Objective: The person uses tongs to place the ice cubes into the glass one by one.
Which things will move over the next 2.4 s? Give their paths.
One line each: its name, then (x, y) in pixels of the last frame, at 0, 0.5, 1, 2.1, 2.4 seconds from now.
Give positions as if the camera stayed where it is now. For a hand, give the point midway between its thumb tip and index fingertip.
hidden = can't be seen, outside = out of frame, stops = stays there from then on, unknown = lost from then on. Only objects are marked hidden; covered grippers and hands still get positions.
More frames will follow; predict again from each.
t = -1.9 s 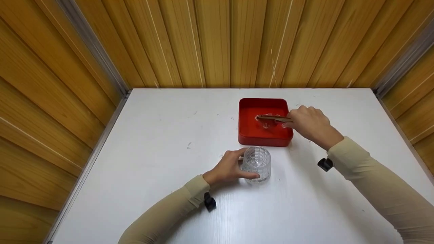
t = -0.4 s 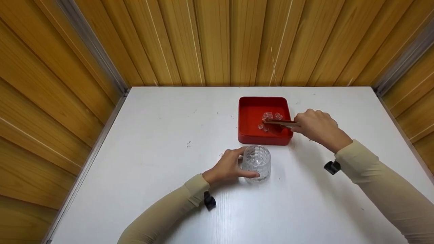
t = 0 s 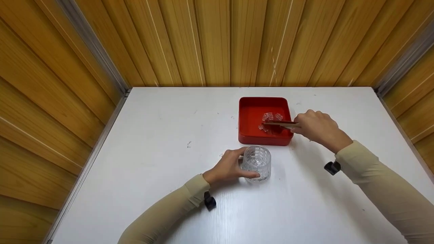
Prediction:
metal tongs: (281, 123) (280, 125) (281, 123) (287, 115) (288, 116)
right hand: (299, 134) (298, 135) (299, 135) (304, 122) (306, 123)

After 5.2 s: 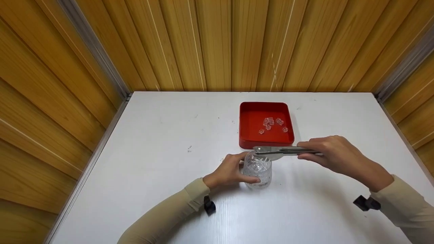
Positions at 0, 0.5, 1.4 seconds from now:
metal tongs: (283, 150) (284, 151) (285, 125)
right hand: (301, 157) (302, 156) (300, 133)

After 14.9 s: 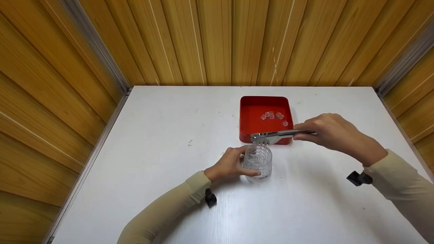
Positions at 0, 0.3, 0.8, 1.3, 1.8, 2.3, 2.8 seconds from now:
metal tongs: (280, 135) (281, 137) (281, 139) (280, 138) (280, 138) (281, 124) (281, 109)
right hand: (297, 140) (298, 143) (297, 144) (297, 143) (297, 143) (298, 132) (295, 117)

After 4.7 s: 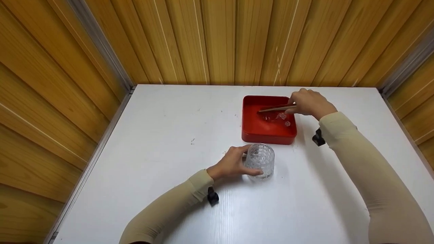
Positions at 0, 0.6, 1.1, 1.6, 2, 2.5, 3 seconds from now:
right hand: (291, 115) (292, 115) (292, 114) (292, 113) (295, 111) (298, 112) (302, 119)

